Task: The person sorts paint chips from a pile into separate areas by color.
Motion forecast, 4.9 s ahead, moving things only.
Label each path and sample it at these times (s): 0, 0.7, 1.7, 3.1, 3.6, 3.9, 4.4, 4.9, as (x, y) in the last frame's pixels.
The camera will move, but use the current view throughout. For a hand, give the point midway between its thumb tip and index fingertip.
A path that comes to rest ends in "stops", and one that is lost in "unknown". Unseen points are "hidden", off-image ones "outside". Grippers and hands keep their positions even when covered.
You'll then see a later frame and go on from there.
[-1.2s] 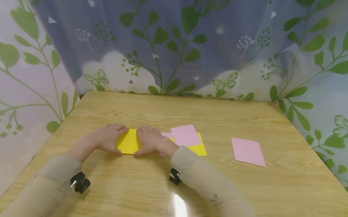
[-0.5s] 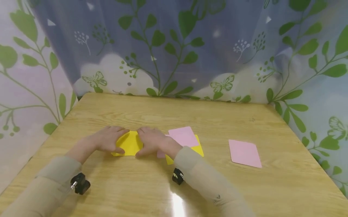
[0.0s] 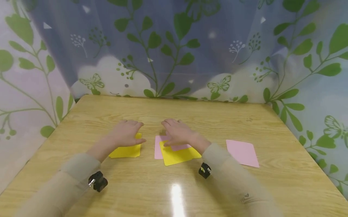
pink paint chip: (180, 145) (181, 139) (183, 138) (183, 137) (185, 136) (188, 136) (197, 136) (212, 139)
left hand: (146, 132) (175, 139) (179, 139) (180, 138) (181, 138) (184, 137) (191, 139) (205, 141)
right hand: (163, 132) (185, 137) (186, 136) (187, 138) (188, 137) (191, 137) (200, 137) (214, 140)

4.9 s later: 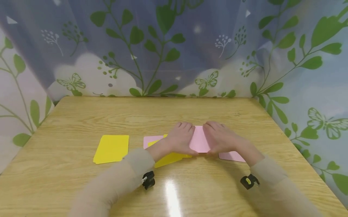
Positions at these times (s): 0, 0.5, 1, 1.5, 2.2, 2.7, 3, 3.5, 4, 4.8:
pink paint chip: (200, 139) (215, 142) (231, 147) stops
yellow paint chip: (182, 155) (182, 155) (182, 155) (182, 155) (182, 155) (182, 155) (182, 155) (182, 155) (176, 148) (177, 147)
left hand: (195, 139) (209, 141) (223, 145) (224, 148) (219, 142) (197, 132) (184, 130) (169, 138) (170, 146) (172, 144)
right hand: (204, 138) (217, 140) (231, 145) (232, 147) (225, 140) (207, 133) (195, 131) (184, 140) (182, 144) (181, 144)

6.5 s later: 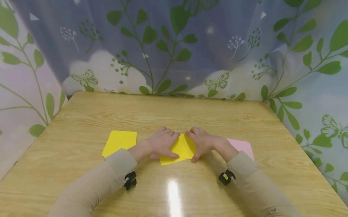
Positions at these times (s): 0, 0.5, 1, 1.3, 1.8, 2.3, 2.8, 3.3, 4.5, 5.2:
yellow paint chip: (184, 146) (182, 145) (174, 139) (164, 138) (142, 138) (126, 138) (119, 141) (115, 144) (120, 144) (120, 144)
left hand: (179, 143) (178, 142) (169, 138) (160, 137) (139, 139) (124, 138) (119, 140) (117, 143) (128, 132) (157, 137)
right hand: (187, 145) (187, 143) (180, 138) (171, 136) (151, 138) (137, 137) (132, 140) (128, 143) (140, 134) (172, 134)

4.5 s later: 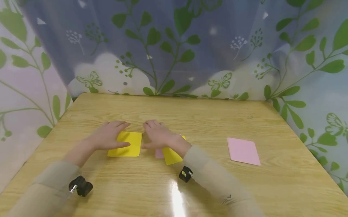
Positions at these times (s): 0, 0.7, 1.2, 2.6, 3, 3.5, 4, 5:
yellow paint chip: (173, 154) (173, 154) (180, 151) (183, 150) stops
left hand: (133, 133) (162, 137) (171, 148) (173, 148) (173, 148) (173, 148) (173, 148) (175, 147)
right hand: (145, 134) (176, 134) (182, 145) stops

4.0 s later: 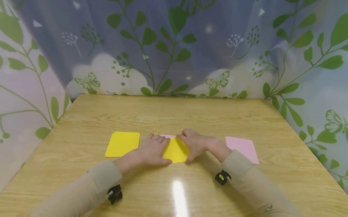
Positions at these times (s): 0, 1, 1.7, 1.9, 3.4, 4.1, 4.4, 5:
yellow paint chip: (176, 150) (176, 149) (176, 146) (173, 145) (120, 143) (119, 145) (121, 145) (120, 142)
left hand: (170, 148) (173, 147) (172, 144) (169, 144) (124, 142) (123, 142) (124, 143) (136, 137)
right hand: (180, 147) (182, 146) (181, 143) (179, 142) (134, 141) (132, 142) (132, 143) (146, 136)

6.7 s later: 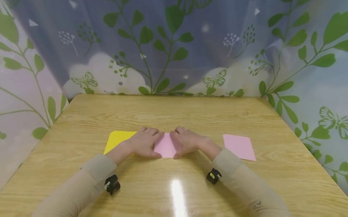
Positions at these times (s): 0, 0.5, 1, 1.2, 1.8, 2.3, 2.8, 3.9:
pink paint chip: (166, 145) (165, 145) (165, 142) (165, 141) (166, 140) (176, 139) (191, 139) (231, 140)
left hand: (164, 142) (163, 141) (163, 141) (164, 141) (162, 140) (172, 137) (186, 138) (221, 138)
right hand: (172, 144) (172, 144) (172, 143) (172, 142) (173, 139) (182, 138) (198, 138) (235, 141)

